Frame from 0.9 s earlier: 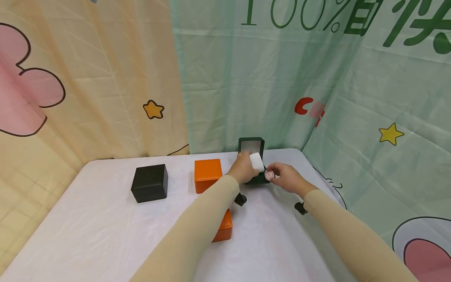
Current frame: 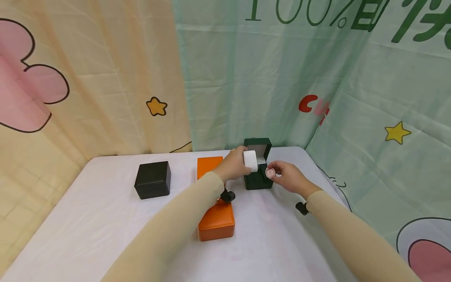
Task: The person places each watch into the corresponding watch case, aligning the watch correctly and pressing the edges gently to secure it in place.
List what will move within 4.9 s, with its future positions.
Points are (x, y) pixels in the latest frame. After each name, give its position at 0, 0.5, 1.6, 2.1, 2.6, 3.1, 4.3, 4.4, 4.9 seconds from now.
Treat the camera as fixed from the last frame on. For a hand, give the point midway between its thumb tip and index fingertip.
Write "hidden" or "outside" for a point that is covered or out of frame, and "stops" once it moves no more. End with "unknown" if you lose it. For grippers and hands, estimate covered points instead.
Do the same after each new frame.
pink wristwatch: (271, 173) (255, 166) (226, 159) (225, 159) (225, 158) (223, 158) (221, 158) stops
white watch cushion: (250, 161) (232, 158) (215, 163) (215, 163) (214, 162) (213, 160) stops
left hand: (247, 160) (230, 158) (212, 162) (213, 162) (213, 161) (211, 160) stops
right hand: (268, 174) (253, 167) (223, 160) (221, 160) (222, 160) (220, 159) (218, 157) stops

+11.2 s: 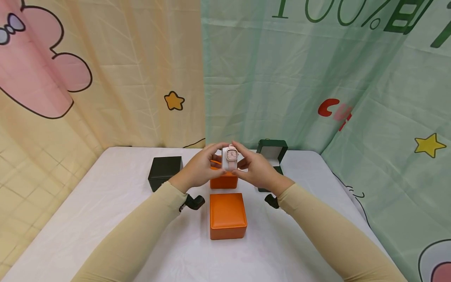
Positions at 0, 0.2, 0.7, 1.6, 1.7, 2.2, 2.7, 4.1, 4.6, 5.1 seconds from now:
pink wristwatch: (232, 155) (231, 156) (232, 157) (234, 157) (234, 157) (237, 157) (247, 157) (274, 162) (275, 164) (274, 168)
white watch cushion: (228, 158) (228, 158) (229, 159) (231, 159) (231, 159) (235, 160) (245, 159) (271, 165) (273, 167) (271, 171)
left hand: (227, 158) (227, 158) (228, 158) (230, 158) (230, 158) (233, 158) (242, 157) (268, 165) (268, 169) (267, 173)
right hand: (230, 157) (229, 158) (229, 159) (231, 158) (231, 158) (238, 159) (248, 159) (274, 164) (276, 166) (273, 171)

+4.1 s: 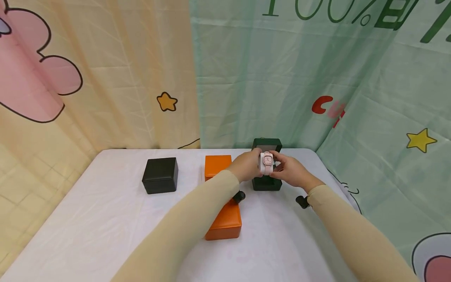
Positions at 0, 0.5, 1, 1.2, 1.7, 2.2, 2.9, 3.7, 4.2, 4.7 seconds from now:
pink wristwatch: (268, 161) (269, 163) (268, 167) (269, 167) (269, 169) stops
white watch cushion: (266, 164) (267, 166) (266, 170) (267, 170) (267, 172) stops
left hand: (262, 164) (263, 168) (261, 173) (262, 172) (263, 176) stops
right hand: (269, 163) (270, 165) (268, 170) (269, 170) (270, 172) stops

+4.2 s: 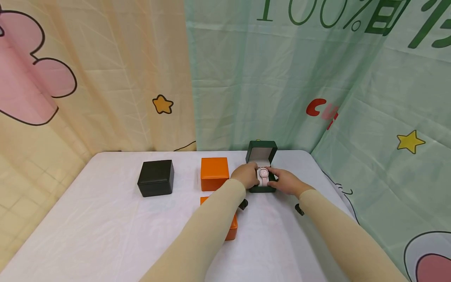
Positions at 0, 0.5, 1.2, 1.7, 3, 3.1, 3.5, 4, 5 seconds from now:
left hand: (258, 178) (258, 178) (259, 178) (259, 177) (258, 177) (258, 177) (259, 177) (253, 179) (253, 143)
right hand: (266, 176) (266, 176) (266, 176) (266, 176) (265, 176) (265, 176) (266, 176) (268, 173) (273, 142)

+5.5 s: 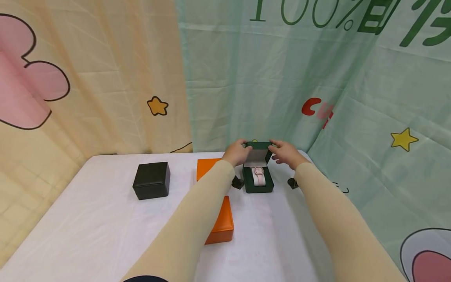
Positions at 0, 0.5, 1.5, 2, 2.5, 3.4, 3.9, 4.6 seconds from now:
left hand: (248, 144) (249, 147) (250, 154) (252, 158) (251, 168) (251, 175) stops
right hand: (269, 143) (269, 146) (269, 152) (269, 157) (269, 165) (268, 172) stops

